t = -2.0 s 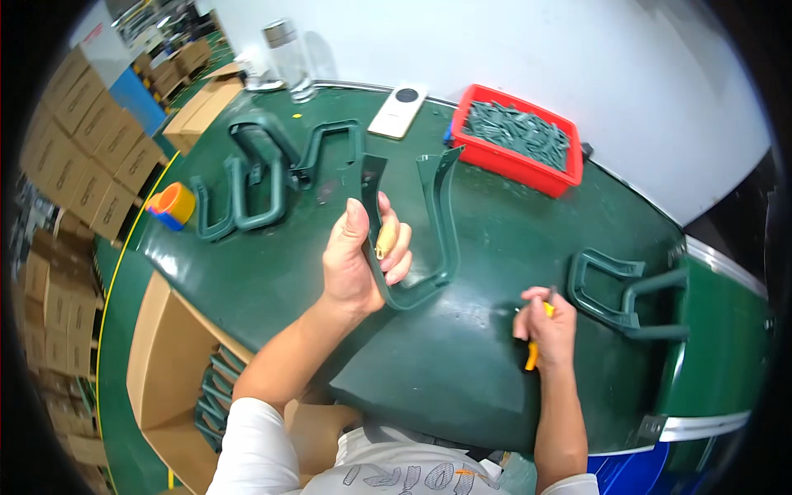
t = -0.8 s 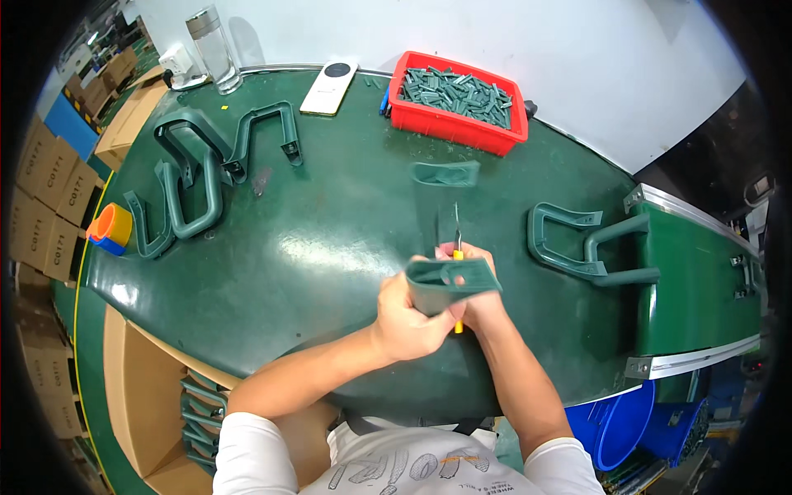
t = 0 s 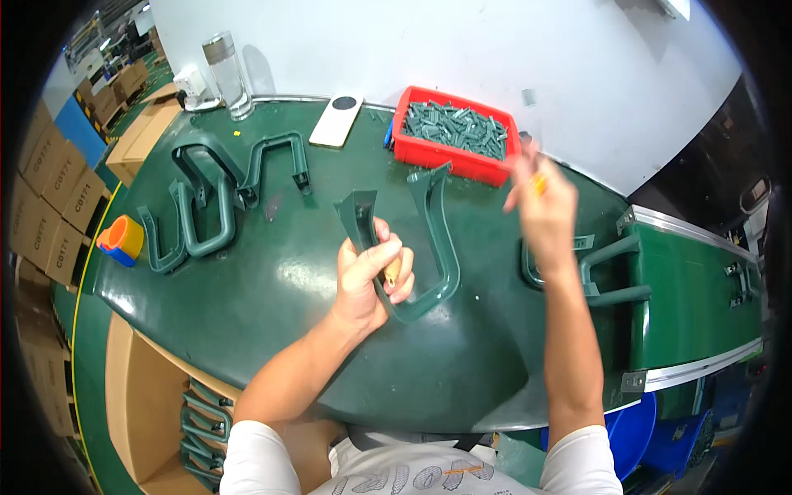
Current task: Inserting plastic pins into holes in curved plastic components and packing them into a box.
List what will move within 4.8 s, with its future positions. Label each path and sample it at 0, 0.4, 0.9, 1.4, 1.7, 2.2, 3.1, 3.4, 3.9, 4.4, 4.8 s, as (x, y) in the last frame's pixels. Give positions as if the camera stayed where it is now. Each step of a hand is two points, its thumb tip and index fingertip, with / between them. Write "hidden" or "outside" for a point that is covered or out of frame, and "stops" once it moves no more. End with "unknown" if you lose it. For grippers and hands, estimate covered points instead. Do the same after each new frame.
green U-shaped plastic handle: (415, 260) (449, 234) (398, 217) (383, 214) (369, 235) (374, 236) (370, 238) (368, 238) (358, 233) (339, 232) (340, 235)
yellow utility knife: (538, 184) (460, 329) (474, 278) (481, 285) (486, 279) (480, 310) (476, 307) (476, 307) (480, 303) (466, 316) (464, 318)
left hand: (391, 242)/(385, 234) (415, 263)/(427, 233) (425, 276)/(423, 249) (430, 285)/(425, 255) (414, 295)/(406, 271) (416, 302)/(401, 276) (415, 307)/(401, 280) (414, 308)/(397, 280) (409, 305)/(395, 278) (400, 311)/(385, 272) (404, 316)/(388, 274)
right hand: (514, 175)/(520, 156) (439, 272)/(429, 274) (455, 262)/(448, 259) (449, 275)/(447, 281) (470, 279)/(472, 284) (447, 308)/(456, 299) (444, 304)/(455, 297) (444, 303)/(454, 297) (452, 295)/(460, 290) (447, 316)/(449, 314) (445, 318)/(449, 315)

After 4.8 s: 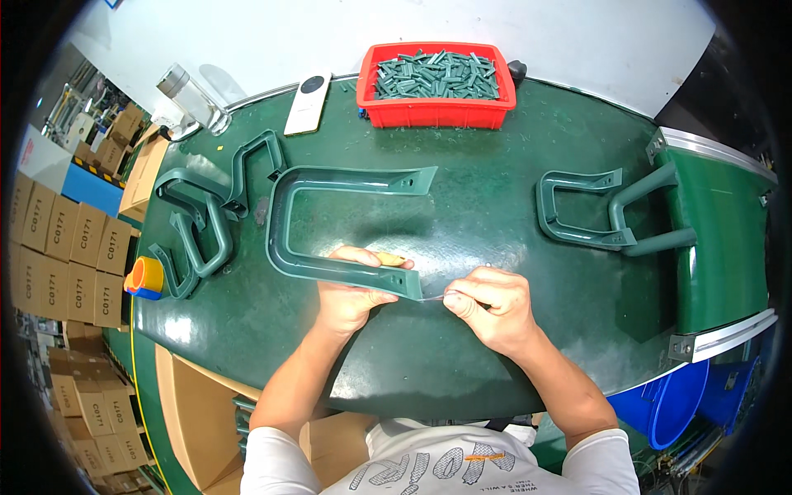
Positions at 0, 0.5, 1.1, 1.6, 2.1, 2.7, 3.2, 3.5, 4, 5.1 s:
green U-shaped plastic handle: (312, 230) (349, 249) (325, 236) (323, 225) (325, 230) (350, 242) (350, 244) (355, 244) (355, 246) (170, 348)
yellow utility knife: (470, 295) (488, 277) (475, 309) (471, 313) (480, 290) (512, 259) (513, 261) (525, 258) (518, 287) (536, 284)
left hand: (398, 302)/(374, 259) (417, 330)/(403, 289) (404, 313)/(385, 273) (399, 294)/(376, 256) (400, 297)/(381, 263) (408, 328)/(395, 285) (408, 337)/(392, 289) (405, 343)/(393, 296) (400, 345)/(393, 299) (206, 356)/(187, 342)
right hand: (446, 298)/(453, 293) (460, 274)/(463, 270) (447, 305)/(456, 311) (438, 323)/(444, 311) (453, 295)/(465, 283) (491, 249)/(494, 245) (489, 249)/(493, 245) (509, 230)/(513, 228) (513, 242)/(502, 272) (529, 223)/(517, 246)

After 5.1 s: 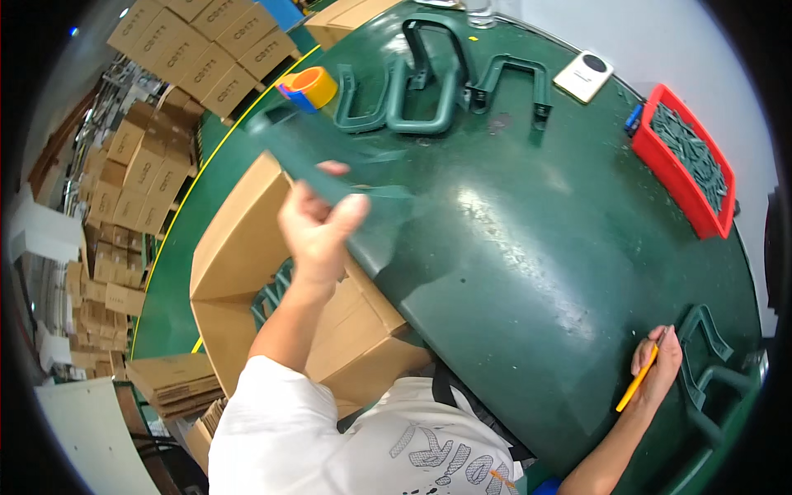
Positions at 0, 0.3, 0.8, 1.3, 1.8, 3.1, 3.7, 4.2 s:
green U-shaped plastic handle: (322, 167) (280, 256) (346, 275) (358, 299) (356, 297) (346, 267) stops
left hand: (364, 206)/(343, 175) (303, 285)/(297, 278) (322, 278)/(326, 269) (316, 283)/(309, 277) (344, 301)/(345, 314) (344, 282)/(352, 289) (340, 259)/(333, 269) (331, 260)/(326, 269)
right hand: (674, 328)/(654, 336) (678, 326)/(660, 333) (681, 322)/(664, 328) (680, 324)/(664, 329) (680, 323)/(663, 329) (681, 319)/(664, 324) stops

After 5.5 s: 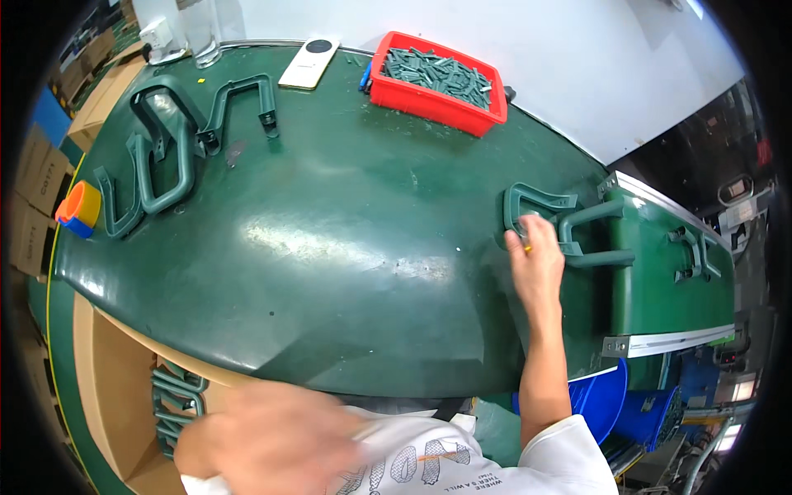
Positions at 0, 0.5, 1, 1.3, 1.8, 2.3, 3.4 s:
green U-shaped plastic handle: (532, 210) (495, 201) (446, 202) (450, 203) (427, 223) (385, 215) (393, 186)
yellow utility knife: (528, 247) (505, 251) (471, 267) (471, 268) (462, 276) (457, 263) (438, 254)
left hand: (329, 444)/(329, 443) (410, 483)/(431, 489) outside outside (539, 394)/(531, 393) (371, 176)/(362, 202) (358, 214)/(354, 233)
right hand: (512, 234)/(525, 219) (470, 235)/(486, 219) (444, 253)/(452, 237) (445, 253)/(454, 237) (441, 265)/(447, 256) (426, 247)/(436, 227) (406, 225)/(410, 240)

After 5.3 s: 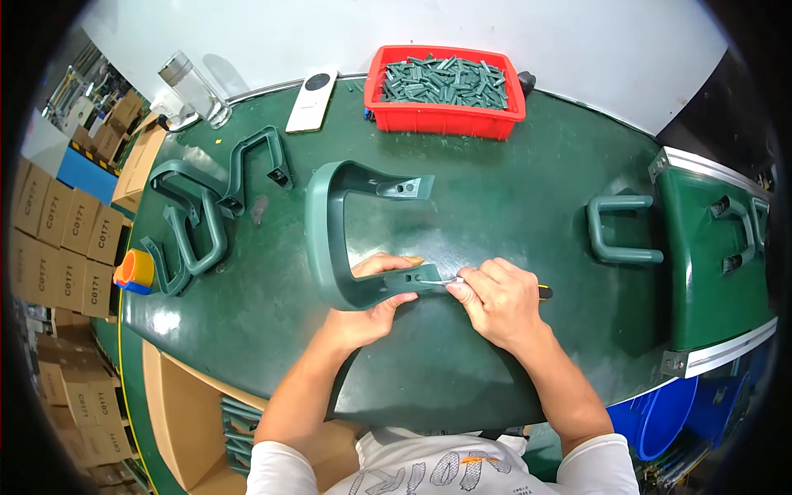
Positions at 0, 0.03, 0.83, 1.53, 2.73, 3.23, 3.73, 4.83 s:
green U-shaped plastic handle: (344, 235) (344, 233) (299, 239) (315, 242) (319, 235) (346, 252) (346, 252) (361, 264)
yellow utility knife: (489, 287) (488, 288) (485, 299) (483, 300) (497, 296) (515, 266) (517, 267) (541, 275)
left hand: (418, 293)/(411, 266) (418, 293)/(411, 266) (406, 307)/(395, 269) (412, 320)/(410, 283) (406, 317)/(400, 274) (423, 347)/(424, 304) (420, 346)/(423, 305) (424, 366)/(433, 330)
right hand: (452, 287)/(466, 278) (452, 288)/(466, 279) (457, 298)/(465, 294) (456, 294)/(464, 293) (467, 298)/(468, 296) (492, 253)/(495, 250) (494, 253)/(496, 250) (531, 226)/(518, 237)

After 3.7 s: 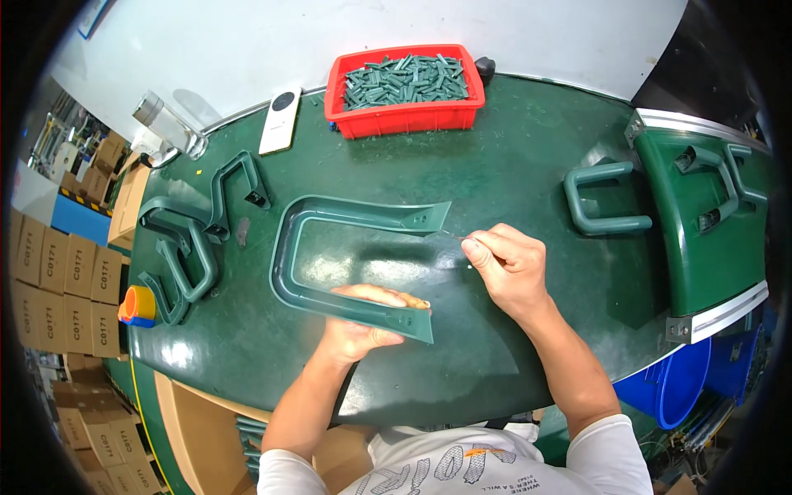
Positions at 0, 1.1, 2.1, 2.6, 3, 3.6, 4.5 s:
green U-shaped plastic handle: (319, 262) (335, 272) (396, 224) (199, 414) (331, 418) hidden hidden
green U-shaped plastic handle: (599, 199) (599, 199) (599, 199) (599, 199) (599, 199) (586, 194) (391, 238)
yellow utility knife: (493, 254) (519, 259) (527, 261) (531, 261) (534, 250) (533, 214) (466, 285)
left hand: (403, 344)/(401, 304) (409, 363)/(414, 327) (429, 312)/(427, 282) (242, 407)/(236, 408) (316, 445)/(314, 441) (288, 435)/(286, 423) (340, 235)/(364, 235)
right hand: (466, 243)/(469, 240) (500, 211)/(491, 224) (528, 261)/(536, 279) (516, 209)/(512, 231) (517, 201)/(505, 209) (525, 209)/(533, 190) (429, 271)/(427, 251)

